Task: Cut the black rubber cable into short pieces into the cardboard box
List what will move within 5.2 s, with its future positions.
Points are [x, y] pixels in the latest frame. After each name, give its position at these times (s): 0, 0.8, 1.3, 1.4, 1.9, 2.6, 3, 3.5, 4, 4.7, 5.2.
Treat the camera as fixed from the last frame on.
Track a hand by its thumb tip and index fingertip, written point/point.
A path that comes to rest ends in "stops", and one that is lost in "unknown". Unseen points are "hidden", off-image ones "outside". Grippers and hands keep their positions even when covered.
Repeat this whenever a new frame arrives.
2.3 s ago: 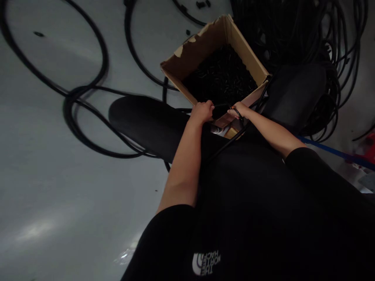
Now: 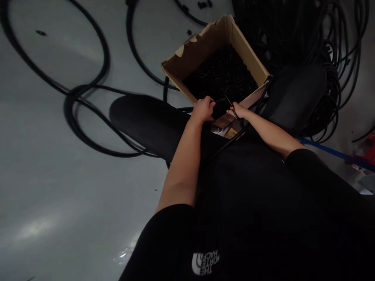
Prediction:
black scissors with orange accent: [232, 107] [212, 97] [206, 90] [206, 90] [217, 94] [219, 100] [223, 101] [225, 96] [223, 104] [224, 106] [225, 107]
long black rubber cable: [214, 103] [202, 90] [189, 83] [188, 82] [196, 88] [199, 89] [204, 91] [198, 89] [209, 95] [210, 95] [213, 95]
left hand: [212, 103]/[214, 102] [213, 84]/[210, 88] [197, 74]/[200, 79] [195, 72]/[198, 78] [205, 82]/[205, 87] [214, 86]/[207, 93] [219, 90]/[211, 96] [203, 84]/[198, 94] [213, 97]/[208, 97] [215, 98]/[211, 96] [219, 94]/[214, 96]
right hand: [227, 113]/[230, 109] [221, 110]/[212, 93] [223, 118]/[197, 101] [223, 116]/[198, 101] [227, 103]/[222, 89] [226, 105]/[222, 100] [226, 106]/[224, 100] [226, 104]/[228, 104] [215, 115]/[226, 112] [218, 108]/[225, 113] [221, 108]/[225, 111]

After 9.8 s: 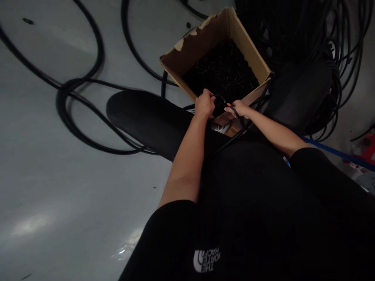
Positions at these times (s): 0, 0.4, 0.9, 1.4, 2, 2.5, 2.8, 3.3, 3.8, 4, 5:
black scissors with orange accent: [229, 105] [227, 105] [228, 101] [229, 104] [227, 107] [228, 106] [229, 106] [231, 109] [236, 94] [236, 93] [233, 100]
long black rubber cable: [213, 97] [210, 95] [211, 94] [213, 97] [213, 98] [218, 100] [217, 99] [222, 104] [225, 102] [225, 101] [215, 94]
left hand: [215, 97]/[215, 94] [216, 95]/[212, 91] [215, 96]/[213, 91] [214, 99]/[215, 95] [215, 101]/[214, 96] [220, 104]/[221, 100] [219, 102]/[220, 99] [222, 104]/[222, 101] [227, 106]/[227, 100] [227, 104]/[228, 100] [215, 96]/[217, 92]
right hand: [221, 111]/[230, 109] [222, 114]/[227, 110] [222, 108]/[230, 106] [225, 110]/[230, 108] [221, 118]/[227, 115] [216, 107]/[227, 113] [219, 108]/[229, 109] [227, 116]/[231, 113] [229, 102]/[229, 100] [230, 99]/[232, 98] [227, 108]/[231, 107]

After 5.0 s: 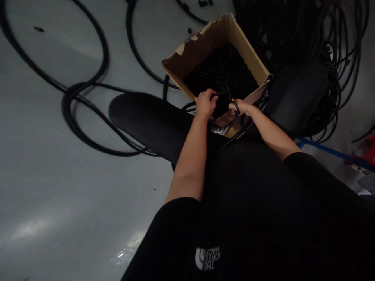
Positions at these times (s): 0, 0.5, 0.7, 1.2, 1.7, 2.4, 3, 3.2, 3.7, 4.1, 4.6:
left hand: [215, 98]/[217, 94] [218, 100]/[220, 94] [217, 100]/[220, 95] [219, 100]/[221, 96] [218, 100]/[220, 98] [219, 100]/[223, 96] [216, 100]/[218, 96] [216, 101]/[219, 99] [215, 101]/[216, 98] [220, 101]/[222, 98] [222, 103]/[224, 99]

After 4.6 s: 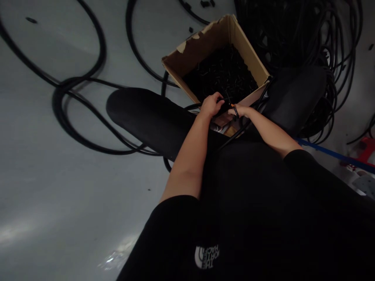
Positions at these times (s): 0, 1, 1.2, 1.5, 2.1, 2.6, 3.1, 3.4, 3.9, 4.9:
black scissors with orange accent: [232, 107] [232, 107] [230, 108] [230, 104] [232, 106] [231, 104] [233, 102] [234, 103] [233, 105] [235, 97]
long black rubber cable: [220, 99] [217, 98] [217, 98] [216, 95] [219, 97] [218, 98] [218, 97] [218, 98] [218, 99] [214, 94]
left hand: [221, 102]/[223, 99] [218, 103]/[218, 94] [218, 102]/[218, 95] [217, 99]/[217, 92] [220, 101]/[221, 95] [219, 101]/[220, 96] [216, 99]/[217, 95] [215, 99]/[213, 98] [216, 98]/[214, 97] [211, 88]/[214, 98]
right hand: [229, 114]/[230, 114] [229, 115]/[231, 114] [227, 118]/[230, 115] [226, 111]/[230, 111] [222, 112]/[230, 112] [221, 108]/[231, 110] [224, 106]/[233, 109] [230, 107]/[233, 110] [231, 112]/[234, 111] [229, 106]/[234, 106]

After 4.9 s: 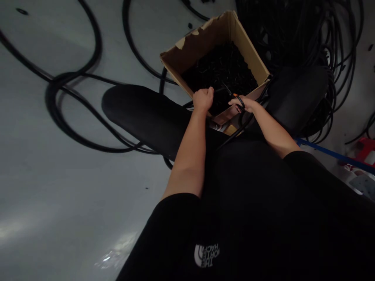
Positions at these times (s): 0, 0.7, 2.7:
left hand: [211, 86]/[213, 97] [206, 86]/[209, 95] [216, 97]/[217, 92]

